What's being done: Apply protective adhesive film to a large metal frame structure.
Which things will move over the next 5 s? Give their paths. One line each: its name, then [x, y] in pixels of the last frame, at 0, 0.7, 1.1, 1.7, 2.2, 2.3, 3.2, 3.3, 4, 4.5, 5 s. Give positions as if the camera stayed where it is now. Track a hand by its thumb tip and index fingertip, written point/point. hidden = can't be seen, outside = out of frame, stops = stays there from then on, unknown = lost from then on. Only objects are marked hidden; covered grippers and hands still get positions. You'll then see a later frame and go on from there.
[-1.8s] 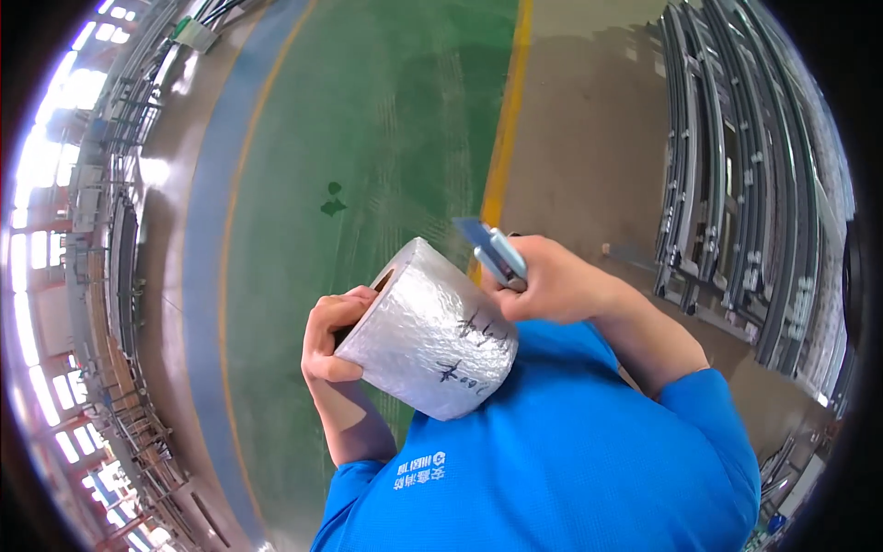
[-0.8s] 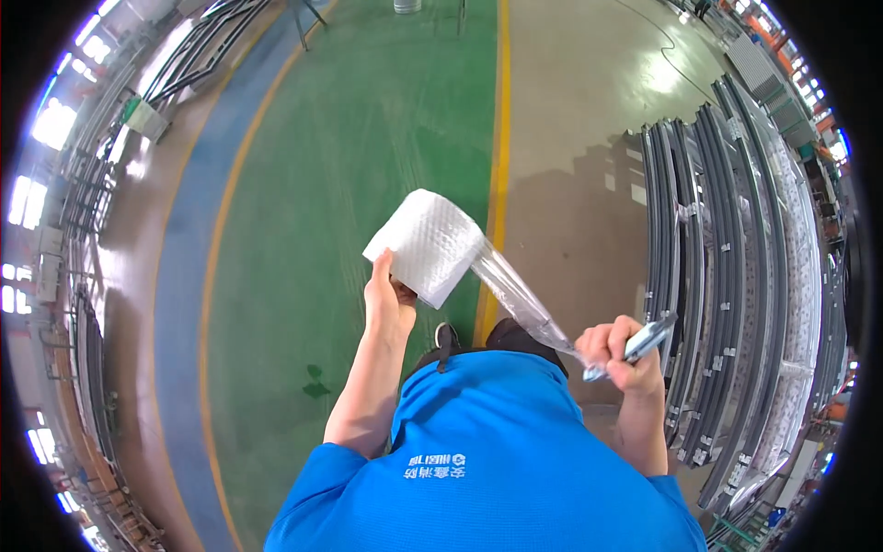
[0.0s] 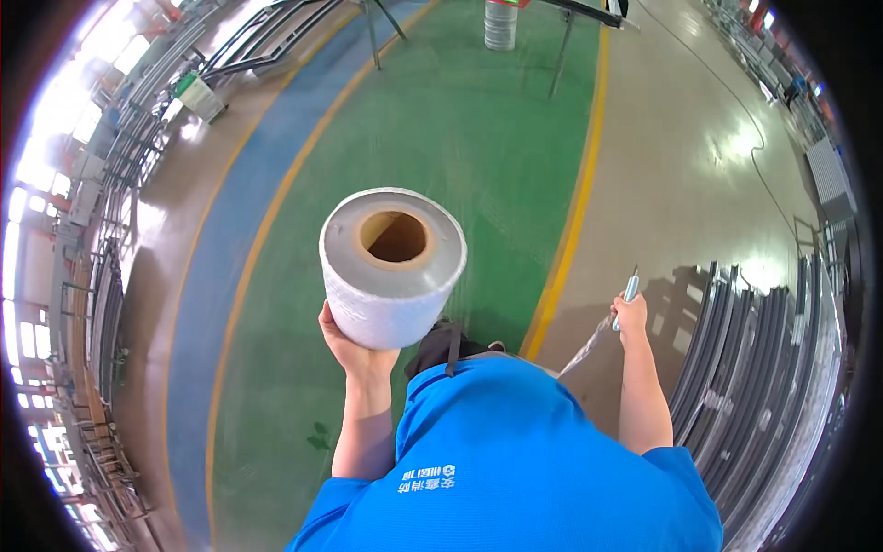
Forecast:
roll of white protective film: [392, 268] [505, 109] [562, 80] [605, 40] [639, 24] [643, 24] [657, 13] [655, 7] outside outside outside
light blue utility knife: [628, 297] [600, 119] [636, 74] [632, 168] [715, 226] [708, 227] [701, 55] [696, 47] outside outside outside
strip of bubble wrap: [386, 317] [463, 90] [531, 48] [594, 16] [623, 4] [628, 6] [657, 13] [655, 7] outside outside outside
strip of clear tape: [585, 349] [580, 150] [630, 87] [610, 156] [696, 214] [695, 219] hidden hidden hidden hidden hidden
left hand: [330, 302]/[344, 274] [444, 83]/[474, 86] [519, 43]/[540, 51] [580, 13]/[597, 21] [617, 0]/[627, 8] [622, 1]/[631, 9] [649, 4]/[647, 9] outside/[646, 4] outside outside outside
right hand: [618, 300]/[622, 297] [585, 111]/[585, 123] [618, 67]/[617, 72] [633, 171]/[633, 179] [718, 223]/[715, 224] [711, 223]/[708, 225] [701, 56]/[702, 58] [695, 47]/[696, 49] outside outside outside

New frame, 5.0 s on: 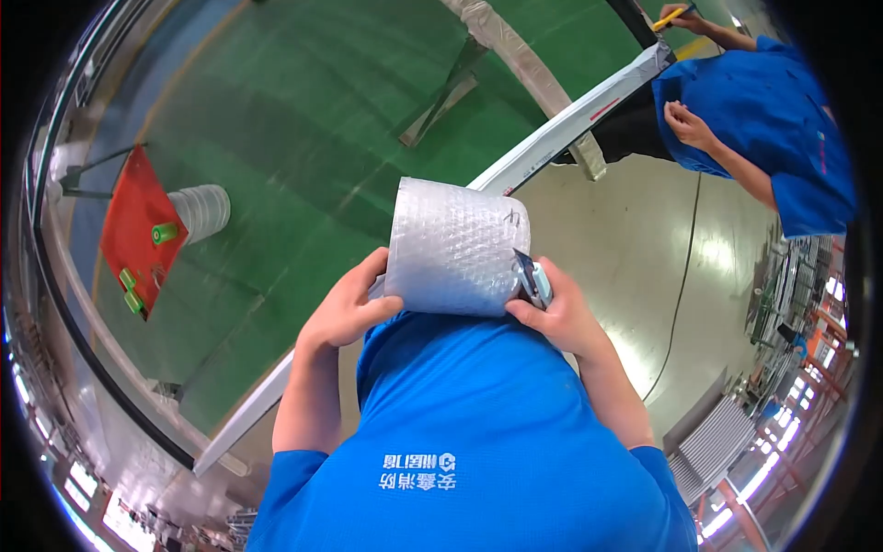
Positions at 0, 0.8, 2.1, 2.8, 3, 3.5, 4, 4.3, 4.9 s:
roll of white protective film: [455, 250] [456, 255] [455, 276] [450, 290] [452, 300] [456, 302] [452, 305] [453, 299] [454, 298]
light blue utility knife: [534, 282] [521, 317] [514, 337] [528, 340] [514, 352] [501, 370] [547, 343] [522, 349] [521, 350]
strip of bubble wrap: [455, 250] [456, 255] [460, 276] [450, 290] [452, 300] [456, 302] [452, 305] [455, 299] [461, 300]
left hand: [401, 296]/[405, 255] [398, 320]/[400, 270] [411, 340]/[405, 289] [394, 344]/[402, 304] [386, 347]/[399, 303] [410, 331]/[410, 300] [403, 364]/[409, 314] [402, 365]/[408, 314] [399, 338]/[390, 341]
right hand: [509, 308]/[514, 271] [494, 333]/[500, 296] [490, 349]/[495, 324] [493, 353]/[499, 315] [486, 361]/[488, 331] [484, 372]/[482, 351] [501, 364]/[517, 360] [493, 365]/[506, 361] [494, 359]/[497, 339]

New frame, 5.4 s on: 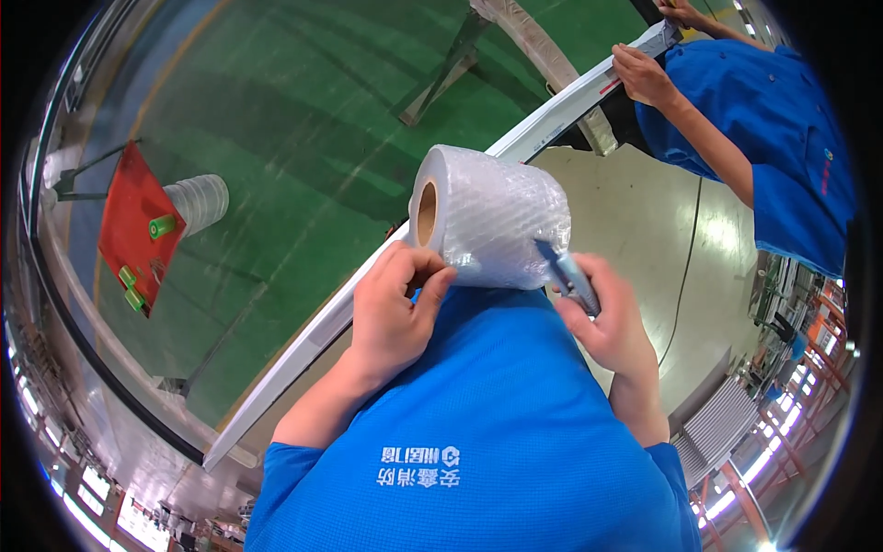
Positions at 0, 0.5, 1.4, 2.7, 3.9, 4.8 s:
light blue utility knife: [570, 277] [545, 251] [562, 285] [555, 283] [584, 255] [521, 276]
right hand: [553, 303]/[562, 268] [540, 282]/[552, 245] [576, 306]/[582, 276] [573, 305]/[573, 273] [591, 285]/[591, 246] [554, 291]/[557, 269]

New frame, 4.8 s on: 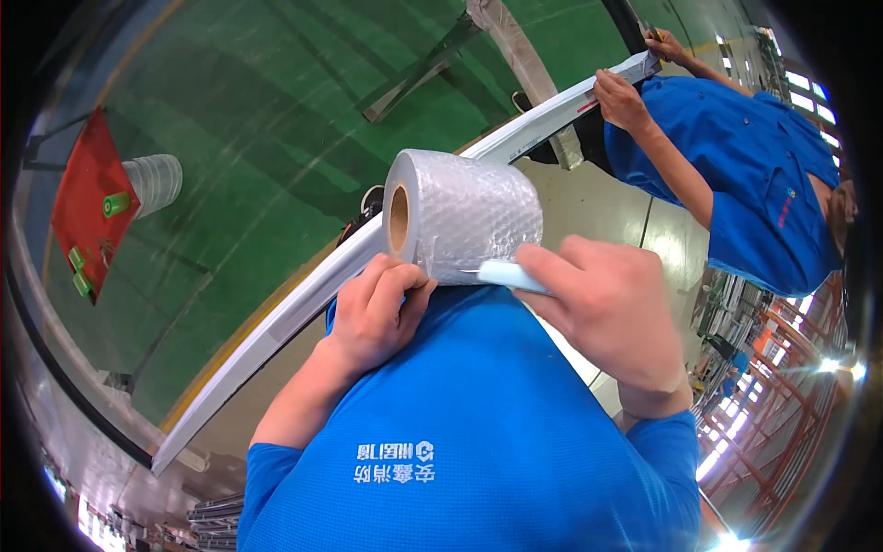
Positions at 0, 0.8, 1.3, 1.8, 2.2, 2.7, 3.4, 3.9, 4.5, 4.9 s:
roll of white protective film: [462, 217] [460, 180] [447, 184] [464, 182] [468, 168] [403, 108] [442, 193] [454, 176] [340, 120] [231, 192]
light blue utility knife: [508, 275] [559, 231] [513, 141] [529, 149] [559, 158] [548, 205] [625, 106] [562, 95] [704, 195] [633, 116]
strip of bubble wrap: [476, 217] [458, 207] [443, 217] [433, 210] [431, 200] [420, 200] [390, 135] [455, 151] [566, 105] [490, 92]
left hand: [421, 280]/[416, 281] [430, 279]/[425, 274] [417, 258]/[406, 250] [380, 240]/[344, 188] [447, 169]/[444, 143] [295, 116]/[341, 90] [330, 189]/[392, 133] [384, 221]/[417, 164] [251, 150]/[293, 116] [158, 260]/[180, 204]
right hand: [538, 291]/[545, 270] [557, 249]/[556, 208] [499, 168]/[510, 161] [506, 183]/[529, 153] [537, 169]/[545, 156] [563, 191]/[536, 189] [637, 85]/[593, 60] [533, 104]/[541, 101] [681, 199]/[680, 168] [608, 120]/[618, 97]

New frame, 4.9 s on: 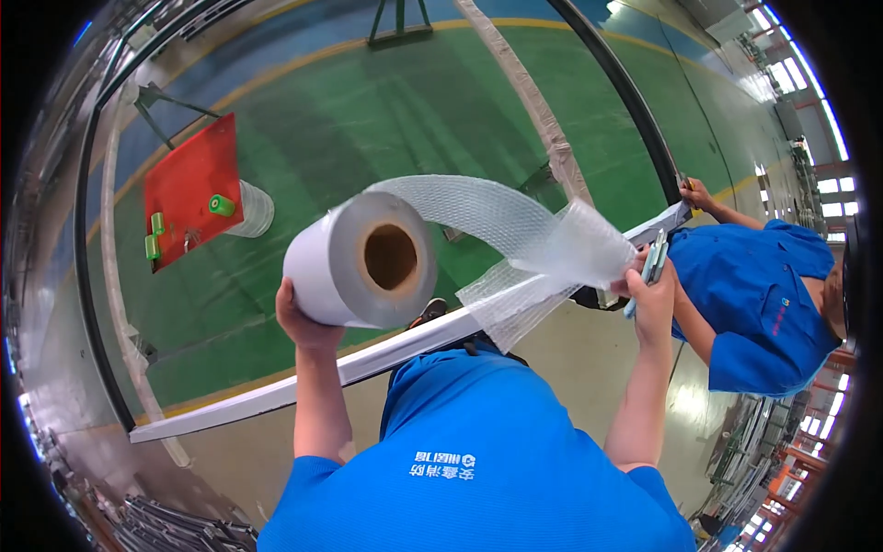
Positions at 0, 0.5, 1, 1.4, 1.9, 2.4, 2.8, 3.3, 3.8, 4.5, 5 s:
roll of white protective film: [360, 261] [351, 289] [320, 280] [369, 268] [486, 267] [607, 335] [665, 352] [713, 347] [695, 281] [700, 251] [702, 233]
light blue utility knife: [650, 269] [712, 212] [714, 243] [670, 321] [615, 405] [578, 485] [563, 496] [636, 469] [717, 391] [761, 262] [772, 182]
strip of bubble wrap: [555, 246] [568, 153] [610, 192] [605, 284] [589, 355] [613, 454] [597, 473] [626, 445] [705, 384] [752, 267] [765, 179]
left hand: [284, 279]/[314, 249] [314, 306]/[329, 288] [289, 301]/[296, 290] [319, 280]/[336, 263] [452, 257]/[458, 243] [623, 318]/[614, 312] [679, 344]/[677, 344] [722, 340]/[712, 335] [702, 281]/[689, 274] [676, 308]/[667, 311] [706, 229]/[697, 230]
right hand: [631, 272]/[641, 254] [700, 195]/[707, 193] [705, 225]/[709, 224] [655, 325]/[662, 310] [604, 422]/[613, 412] [566, 487]/[570, 490] [561, 488]/[557, 497] [636, 459]/[634, 466] [714, 391]/[715, 392] [758, 263]/[759, 262] [769, 179]/[770, 178]

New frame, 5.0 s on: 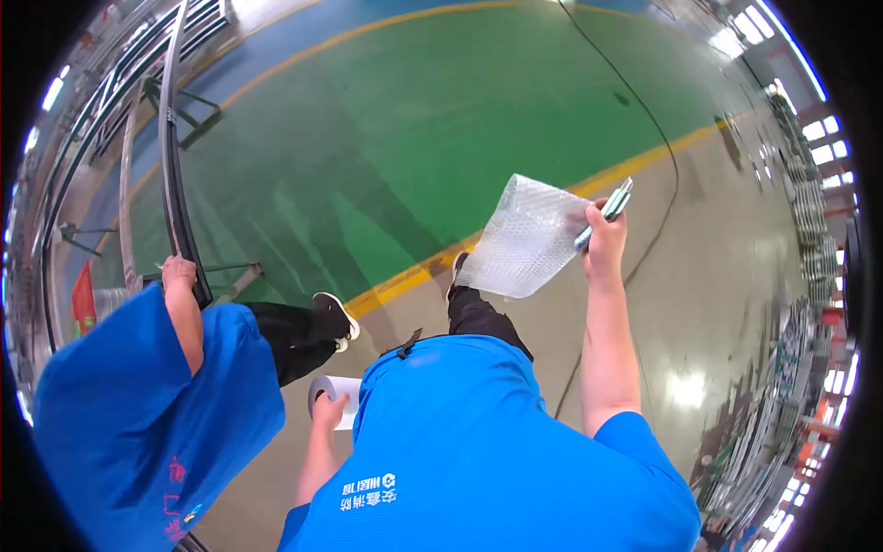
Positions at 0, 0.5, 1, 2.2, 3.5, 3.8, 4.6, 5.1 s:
roll of white protective film: [338, 402] [334, 322] [336, 239] [287, 120] hidden [278, 59] [178, 29] [161, 53]
light blue utility knife: [607, 211] [504, 7] outside hidden [172, 53] [173, 50] [161, 45] hidden
strip of bubble wrap: [526, 237] [440, 34] outside outside [156, 59] stops
left hand: [346, 395]/[330, 397] [403, 346]/[389, 360] [337, 222]/[329, 249] [276, 124]/[283, 134] [263, 74]/[274, 78] [270, 59]/[281, 64] [188, 3]/[187, 22] [169, 27]/[167, 50]
right hand: [589, 208]/[597, 203] [489, 8]/[492, 5] outside unknown

